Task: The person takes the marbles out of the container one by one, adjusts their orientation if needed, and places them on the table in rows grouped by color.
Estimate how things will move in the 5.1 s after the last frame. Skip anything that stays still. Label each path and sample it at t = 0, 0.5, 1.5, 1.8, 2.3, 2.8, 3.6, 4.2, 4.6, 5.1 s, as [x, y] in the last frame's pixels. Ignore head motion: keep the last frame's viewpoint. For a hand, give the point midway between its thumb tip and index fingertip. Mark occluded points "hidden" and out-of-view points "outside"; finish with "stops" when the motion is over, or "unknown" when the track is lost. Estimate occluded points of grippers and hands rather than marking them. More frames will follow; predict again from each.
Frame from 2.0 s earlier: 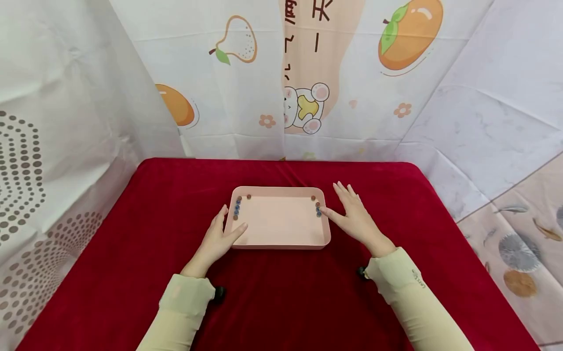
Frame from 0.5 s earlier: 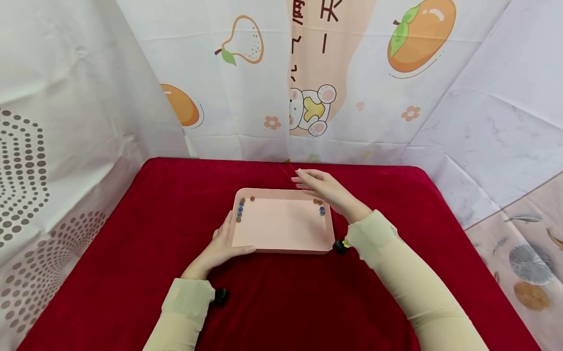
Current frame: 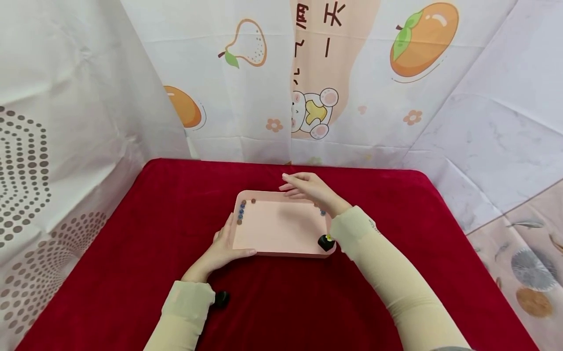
brown marble: [239, 222] [239, 222] [239, 222] [239, 222] [239, 222] [239, 222] [239, 222] [237, 222] [244, 213] [254, 212]
right hand: [281, 178] [265, 184] [240, 210] [240, 215] [239, 216] [236, 221] [235, 226] [233, 227] [240, 216] [250, 214]

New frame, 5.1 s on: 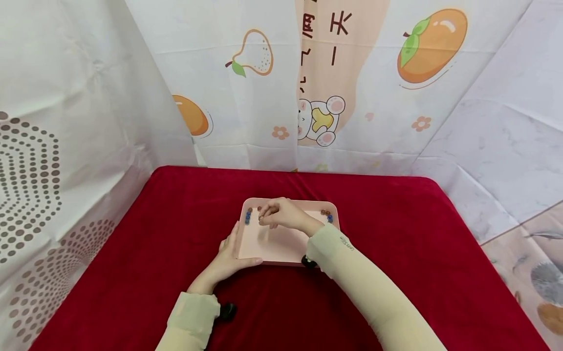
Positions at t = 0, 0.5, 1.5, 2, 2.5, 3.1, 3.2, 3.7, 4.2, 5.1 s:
brown marble: [260, 219] [273, 216] [321, 212] [342, 212] [349, 211] [355, 211] [354, 212] [352, 219] stops
right hand: [256, 222] [270, 219] [320, 214] [343, 213] [351, 212] [356, 211] [356, 213] [352, 221] stops

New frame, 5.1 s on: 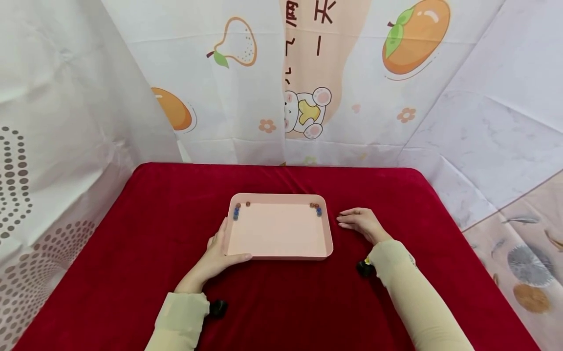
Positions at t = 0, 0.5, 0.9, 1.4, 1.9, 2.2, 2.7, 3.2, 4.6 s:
right hand: [340, 217] [339, 218] [342, 216] [345, 214] [344, 210] [341, 202] [328, 194] [309, 190] [271, 199]

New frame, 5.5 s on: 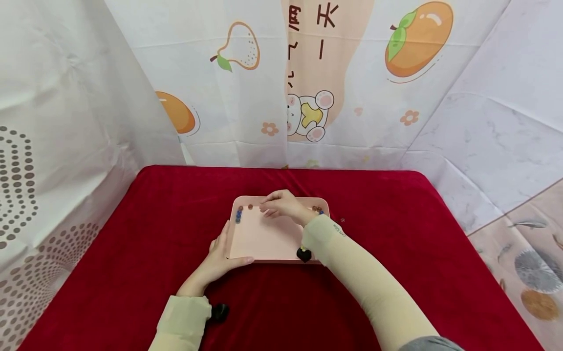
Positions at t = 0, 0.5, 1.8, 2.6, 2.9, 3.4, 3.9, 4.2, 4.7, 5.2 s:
blue marble: [238, 221] [238, 221] [238, 221] [237, 220] [237, 219] [237, 219] [238, 211] [237, 209] [237, 200] [242, 190]
right hand: [258, 207] [248, 213] [235, 222] [231, 225] [232, 226] [232, 225] [233, 215] [232, 211] [232, 202] [238, 191]

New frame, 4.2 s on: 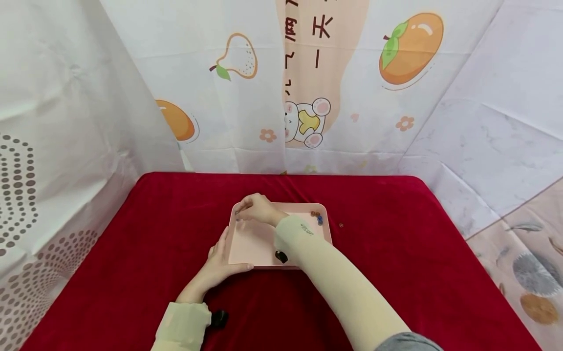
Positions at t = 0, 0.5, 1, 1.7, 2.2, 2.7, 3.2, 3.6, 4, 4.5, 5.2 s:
blue marble: [236, 214] [235, 205] [240, 194] [255, 207] [265, 217] [284, 219] [306, 219] [322, 219] [339, 219] [347, 223] [347, 233]
right hand: [231, 216] [231, 207] [236, 196] [251, 210] [261, 222] [281, 223] [303, 222] [321, 221] [337, 221] [346, 225] [347, 236]

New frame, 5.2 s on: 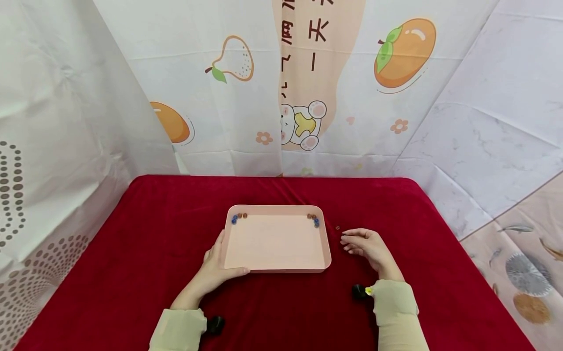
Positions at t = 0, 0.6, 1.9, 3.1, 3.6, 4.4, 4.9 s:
right hand: [343, 238] [342, 240] [340, 240] [343, 229] [335, 225] [311, 234] [300, 240]

